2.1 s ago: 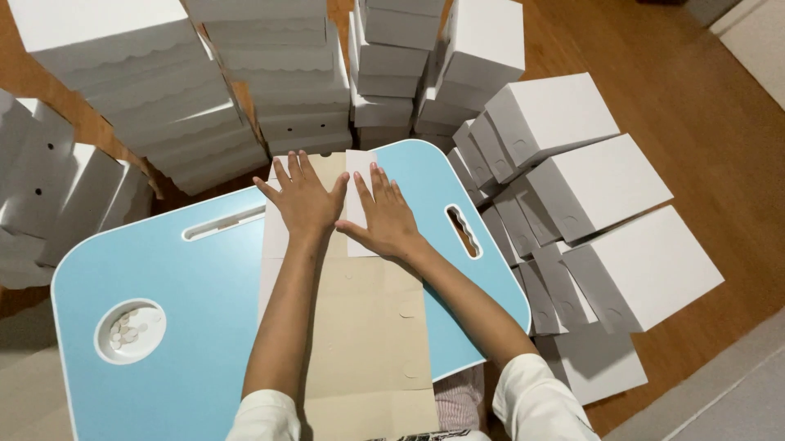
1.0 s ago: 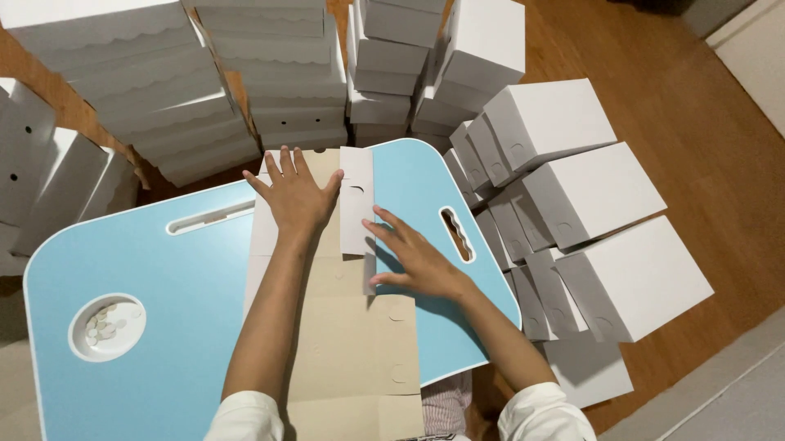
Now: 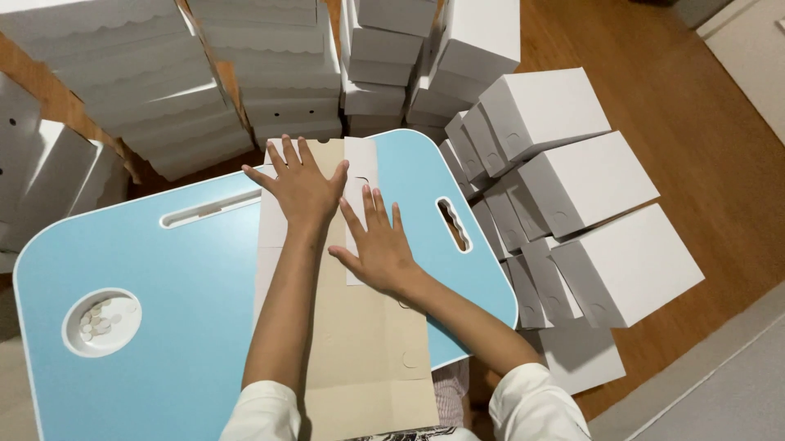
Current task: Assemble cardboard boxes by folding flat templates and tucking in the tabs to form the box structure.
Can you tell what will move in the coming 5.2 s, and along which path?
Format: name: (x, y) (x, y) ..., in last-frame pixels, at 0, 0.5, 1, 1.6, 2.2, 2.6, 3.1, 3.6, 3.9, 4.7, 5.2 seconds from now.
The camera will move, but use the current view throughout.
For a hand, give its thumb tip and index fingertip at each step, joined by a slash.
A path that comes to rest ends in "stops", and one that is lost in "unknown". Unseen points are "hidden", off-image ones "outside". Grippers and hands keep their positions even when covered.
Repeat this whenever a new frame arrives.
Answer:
white and tan cardboard box template: (334, 279) (314, 265) (308, 260) (307, 261) (306, 261) (305, 260) (304, 260) (302, 261) (297, 260) (291, 258) (286, 257)
left hand: (344, 161)/(301, 143) (299, 143)/(252, 133) (293, 143)/(249, 138) (292, 141)/(251, 139) (289, 141)/(252, 140) (292, 143)/(258, 143) (289, 142)/(254, 143) (288, 143)/(252, 141) (280, 143)/(243, 142) (264, 142)/(229, 141) (265, 143)/(233, 143)
right hand: (328, 247)/(343, 202) (389, 261)/(369, 237) (376, 287)/(352, 238) (320, 298)/(317, 242) (354, 360)/(311, 313) (330, 316)/(299, 288) (313, 269)/(294, 250) (323, 287)/(300, 271) (363, 277)/(349, 239) (415, 348)/(397, 330) (348, 406)/(338, 347)

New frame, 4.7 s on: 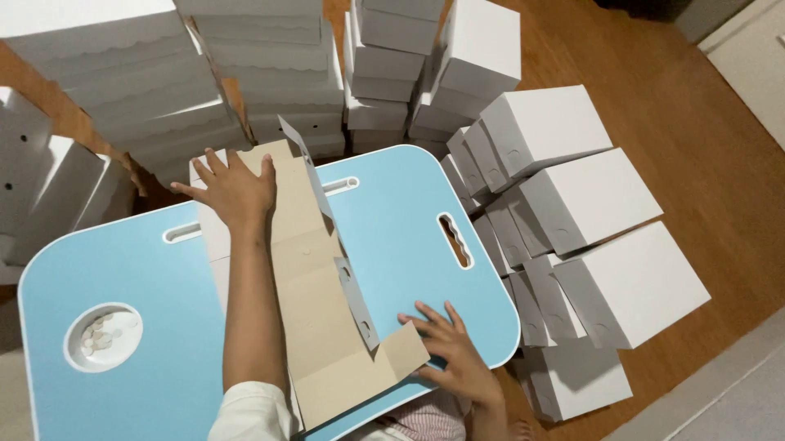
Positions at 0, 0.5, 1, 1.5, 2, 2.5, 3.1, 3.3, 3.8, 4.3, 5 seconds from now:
white and tan cardboard box template: (288, 272) (283, 271) (285, 271) (283, 269) (287, 271) (328, 275) (300, 270) (300, 263) (295, 260) (319, 247) (323, 243)
left hand: (264, 157)/(230, 155) (265, 158)/(234, 157) (266, 157)/(235, 157) (266, 156)/(235, 158) (274, 156)/(240, 151) (367, 173)/(340, 146) (359, 261)/(361, 224) (289, 423)/(274, 342) (236, 377)/(230, 385) (288, 338)/(284, 348) (295, 340)/(296, 330)
right hand: (410, 365)/(393, 346) (343, 424)/(333, 363) (324, 409)/(342, 327) (302, 330)/(324, 271) (314, 360)/(329, 303) outside/(282, 400) (278, 378)/(289, 373) (286, 361)/(306, 361) (293, 359)/(305, 362) (299, 353)/(306, 357) (302, 353)/(308, 352)

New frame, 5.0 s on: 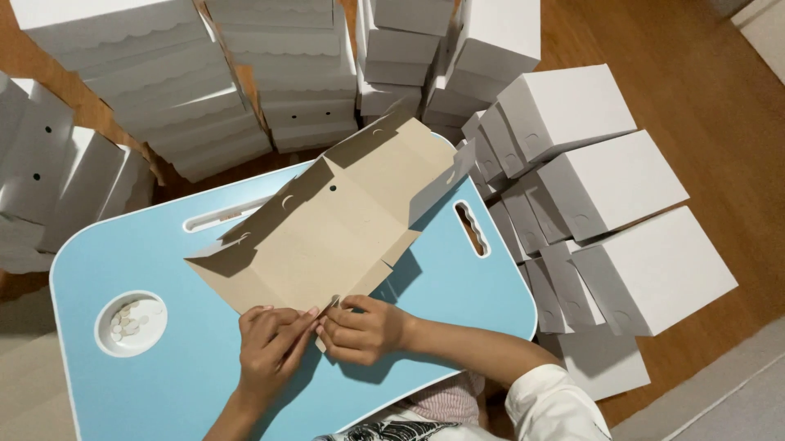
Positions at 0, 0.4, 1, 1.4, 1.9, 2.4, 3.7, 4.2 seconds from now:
white and tan cardboard box template: (337, 227) (345, 227) (352, 226) (345, 223) (343, 220) (336, 222) (331, 208) (312, 220)
left hand: (311, 322)/(312, 313) (312, 326)/(320, 314) (327, 339)/(326, 322) (317, 324)/(326, 310) (312, 321)/(319, 317) (319, 325)/(329, 315) (350, 259)/(347, 252) (350, 277)/(346, 279)
right hand: (318, 334)/(324, 334) (324, 339)/(325, 333) (331, 334)/(330, 328) (359, 284)/(354, 256) (408, 247)/(402, 247) (382, 257)/(381, 265) (353, 256)/(364, 265) (356, 265)/(369, 278)

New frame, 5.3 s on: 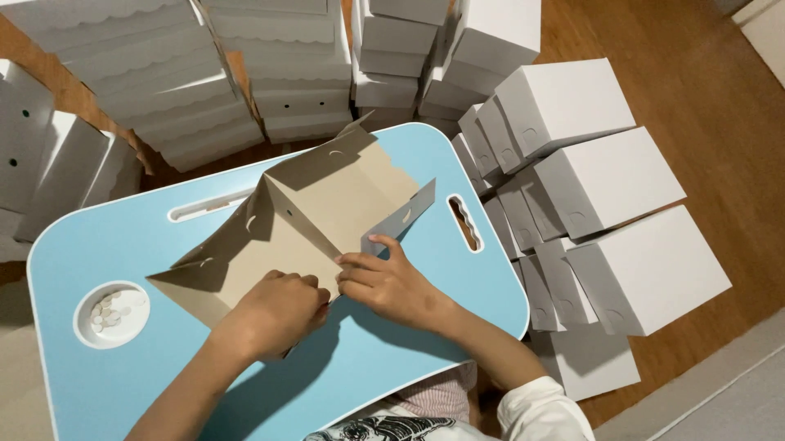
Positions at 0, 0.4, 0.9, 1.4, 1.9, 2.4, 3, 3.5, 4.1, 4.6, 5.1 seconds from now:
white and tan cardboard box template: (298, 229) (299, 230) (283, 225) (271, 218) (259, 209) (274, 208) (273, 225) (262, 226) (249, 231) (242, 239) (236, 246)
left hand: (322, 311)/(306, 320) (311, 308)/(295, 320) (316, 286)/(289, 267) (305, 268)/(311, 266) (293, 243)/(291, 247) (312, 258)/(320, 254) (305, 273)/(316, 259) (302, 280)/(316, 275) (306, 271)/(317, 270) (304, 283)/(316, 284) (345, 304)/(328, 221)
right hand: (344, 283)/(346, 290) (349, 277)/(341, 265) (397, 247)/(393, 247) (385, 251)/(384, 250) (408, 229)/(405, 194) (426, 197)/(441, 185) (389, 253)/(373, 223) (435, 235)/(427, 231) (392, 248)/(382, 236) (386, 240)/(383, 238) (395, 247)/(393, 258)

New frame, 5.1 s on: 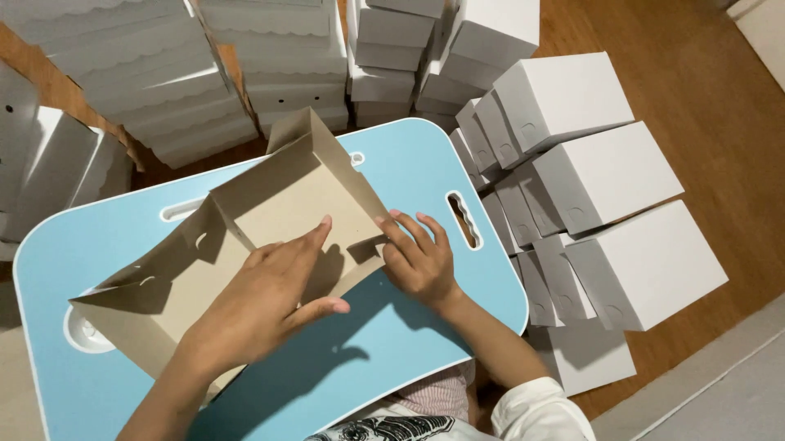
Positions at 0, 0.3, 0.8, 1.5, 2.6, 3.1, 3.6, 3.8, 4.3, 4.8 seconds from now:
white and tan cardboard box template: (233, 247) (223, 258) (236, 255) (242, 259) (246, 253) (250, 254) (248, 253) (250, 252) (244, 248) (264, 246)
left hand: (346, 306)/(327, 220) (352, 326)/(352, 240) (365, 319)/(378, 248) (365, 307)/(369, 244) (364, 288)/(379, 267) (362, 290)/(380, 264) (352, 287)/(378, 270) (359, 284)/(379, 267) (367, 259)/(383, 244) (384, 262)/(398, 259)
right hand: (396, 247)/(393, 258) (372, 261)/(380, 273) (379, 268)/(380, 279) (382, 270)/(378, 269) (381, 279)/(375, 281) (377, 280)/(379, 287) (388, 288)/(381, 291) (390, 296)/(380, 297) (379, 255)/(376, 262) (402, 257)/(401, 264)

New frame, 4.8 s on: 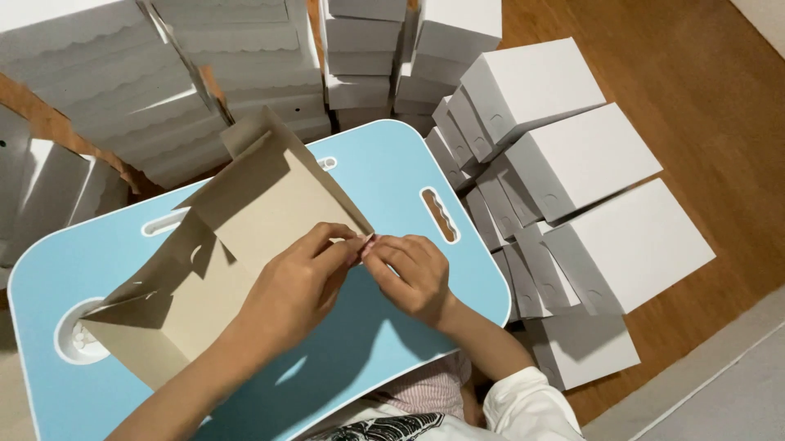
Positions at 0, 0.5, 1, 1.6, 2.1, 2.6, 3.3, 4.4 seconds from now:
white and tan cardboard box template: (223, 251) (241, 259) (235, 263) (314, 248) (313, 255) (300, 195) (325, 167) (306, 185)
left hand: (346, 260)/(360, 256) (340, 271)/(372, 254) (332, 276)/(356, 270) (296, 354)/(315, 347) (190, 251)/(214, 240) (354, 335)/(347, 291) (275, 217)/(256, 240) (326, 270)/(348, 263)
right hand: (361, 253)/(363, 260) (369, 238)/(370, 235) (376, 274)/(371, 275) (402, 260)/(469, 161) (379, 298)/(374, 271) (352, 290)/(353, 254) (372, 244)/(353, 250) (367, 272)/(365, 276)

